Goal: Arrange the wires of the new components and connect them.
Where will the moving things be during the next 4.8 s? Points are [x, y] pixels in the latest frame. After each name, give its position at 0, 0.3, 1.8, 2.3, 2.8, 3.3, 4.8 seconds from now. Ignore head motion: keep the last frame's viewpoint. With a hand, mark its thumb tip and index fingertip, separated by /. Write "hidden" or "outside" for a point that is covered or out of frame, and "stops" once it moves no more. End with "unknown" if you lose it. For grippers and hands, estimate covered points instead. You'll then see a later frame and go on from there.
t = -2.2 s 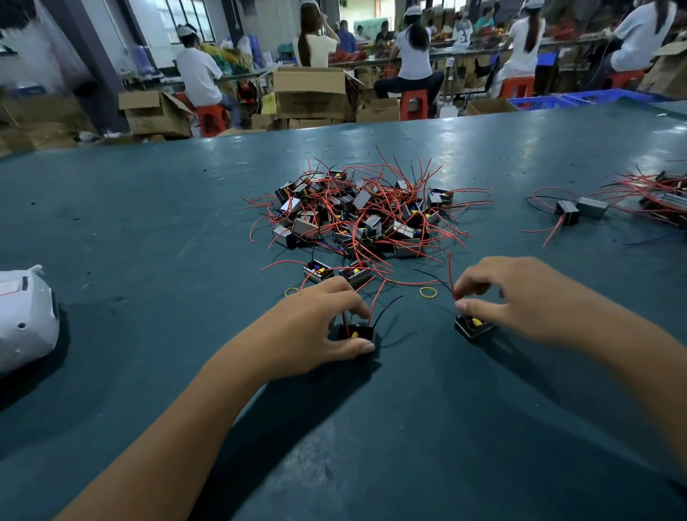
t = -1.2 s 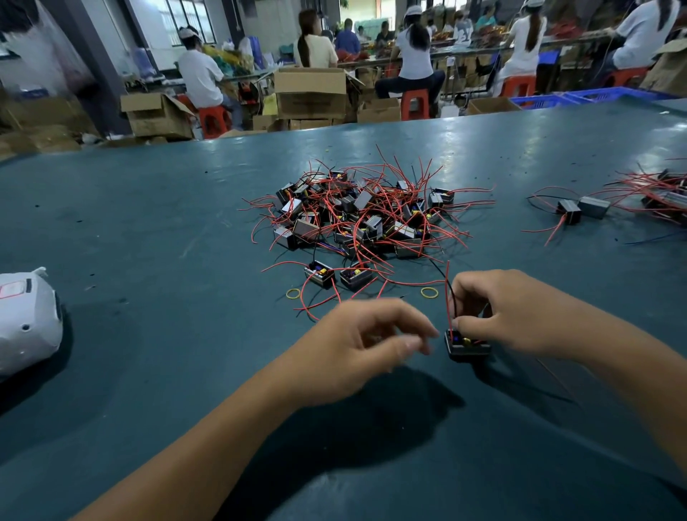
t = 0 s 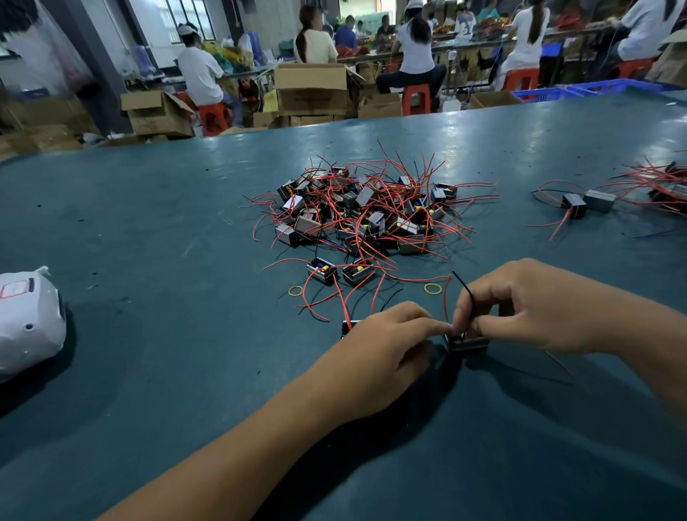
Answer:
small black module with red and black wires: [351, 329] [351, 329] [351, 329] [351, 329] [371, 338] [382, 337] [399, 345]
small black module with red and black wires: [466, 342] [466, 341] [462, 328] hidden hidden hidden hidden
left hand: [424, 341]/[450, 326] [426, 342]/[450, 329] [415, 331]/[440, 288] [352, 279]/[377, 277] [394, 303]/[392, 298] [393, 302]/[395, 306] [411, 301]/[407, 305]
right hand: [468, 326]/[458, 336] [464, 333]/[450, 336] [429, 342]/[436, 348] [419, 315]/[415, 322] [422, 293]/[410, 293] [427, 282]/[412, 290] [413, 291]/[415, 298]

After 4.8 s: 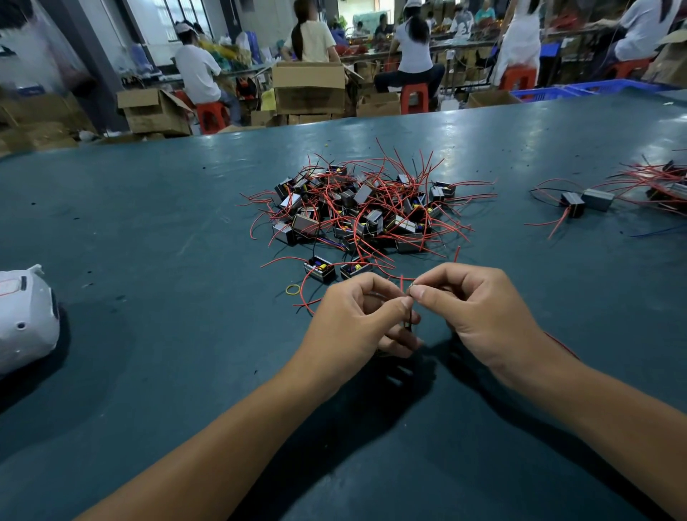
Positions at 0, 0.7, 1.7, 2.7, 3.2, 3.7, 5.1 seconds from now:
left hand: [408, 299]/[404, 303] [404, 293]/[399, 310] [394, 307]/[398, 293] [399, 311]/[397, 330] [400, 307]/[402, 300] [401, 307]/[400, 305] [404, 304]/[401, 326]
right hand: [410, 290]/[412, 297] [404, 305]/[410, 311] [411, 312]/[416, 318] [409, 322]/[413, 323] [413, 315]/[418, 322] [411, 319]/[415, 325] [412, 320]/[421, 324]

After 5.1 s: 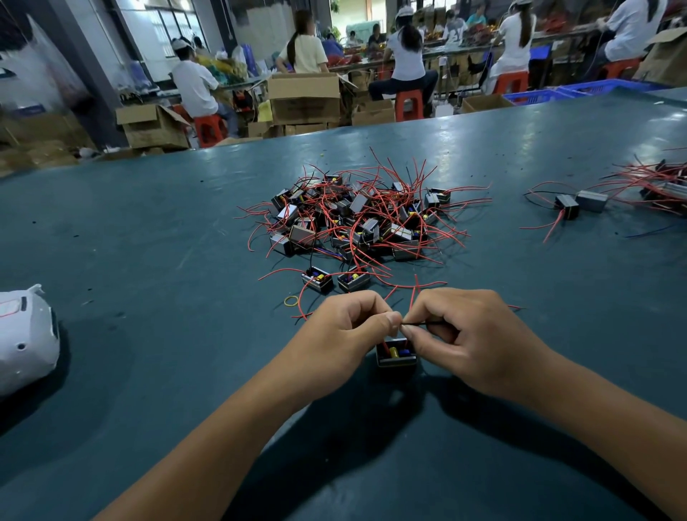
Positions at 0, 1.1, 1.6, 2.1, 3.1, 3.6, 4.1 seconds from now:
left hand: [398, 315]/[396, 338] [409, 313]/[404, 301] [406, 308]/[407, 309] [403, 303]/[405, 306] [406, 304]/[408, 311] [402, 295]/[402, 294] [399, 305]/[395, 317]
right hand: [407, 330]/[416, 334] [424, 310]/[416, 314] [418, 310]/[408, 318] [414, 293]/[398, 295] [410, 297]/[410, 304] [403, 309]/[410, 313] [402, 319]/[407, 325]

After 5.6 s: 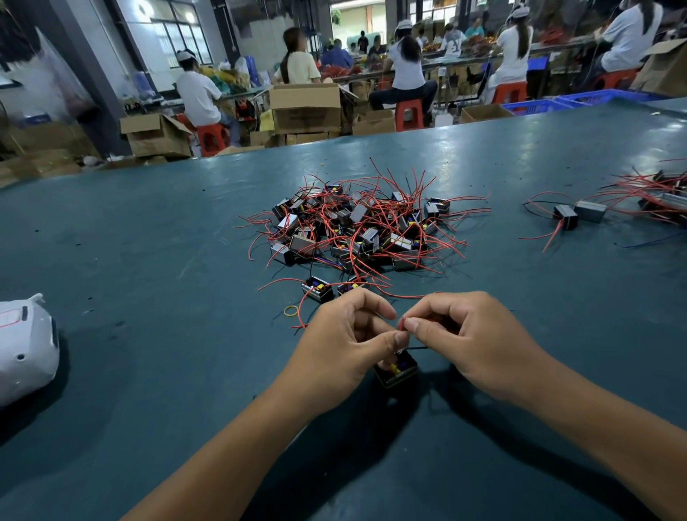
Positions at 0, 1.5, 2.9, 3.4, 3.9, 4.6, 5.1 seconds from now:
small black module with red and black wires: [396, 370] [396, 372] [399, 397] [397, 395] [410, 382] stops
left hand: [405, 336]/[392, 318] [390, 324]/[399, 315] [397, 337]/[391, 337] [401, 323]/[395, 337] [394, 317]/[401, 322] [399, 323]/[393, 344] [400, 325]/[394, 344]
right hand: [404, 322]/[405, 336] [404, 334]/[405, 343] [400, 351]/[398, 361] [401, 340]/[404, 350] [408, 319]/[409, 338] [399, 343]/[404, 350] [399, 340]/[403, 350]

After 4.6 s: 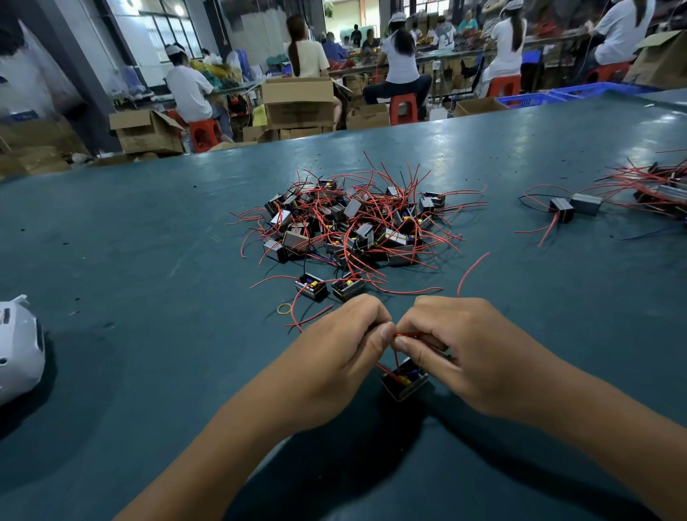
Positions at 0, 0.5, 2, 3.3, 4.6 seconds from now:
left hand: [394, 321]/[389, 343] [395, 323]/[390, 342] [400, 342]/[395, 326] [388, 337]/[396, 334] [392, 317]/[383, 322]
right hand: [394, 341]/[399, 348] [394, 339]/[399, 348] [399, 324]/[404, 332] [395, 330]/[399, 327] [396, 346]/[391, 338]

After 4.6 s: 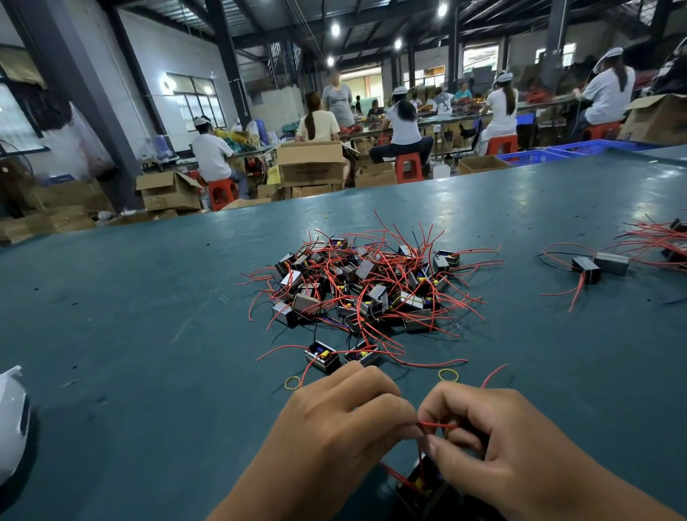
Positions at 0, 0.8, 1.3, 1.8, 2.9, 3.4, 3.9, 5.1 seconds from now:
small black module with red and black wires: [423, 489] [421, 472] [426, 483] [410, 474] [420, 455] [413, 439] [402, 419] [542, 275]
small black module with red and black wires: hidden hidden hidden hidden [497, 461] [483, 452] [450, 442] [539, 291]
left hand: [418, 407]/[406, 410] [424, 419]/[401, 433] [433, 419]/[428, 420] [420, 413]/[414, 418] [425, 410]/[415, 422] [429, 449]/[408, 406] [408, 435]/[405, 410] [397, 406]/[403, 402]
right hand: [424, 443]/[417, 433] [420, 438]/[423, 440] [424, 417]/[435, 429] [424, 397]/[435, 412] [435, 395]/[443, 404] [475, 470]/[465, 430] [449, 460]/[436, 422] [521, 306]/[553, 286]

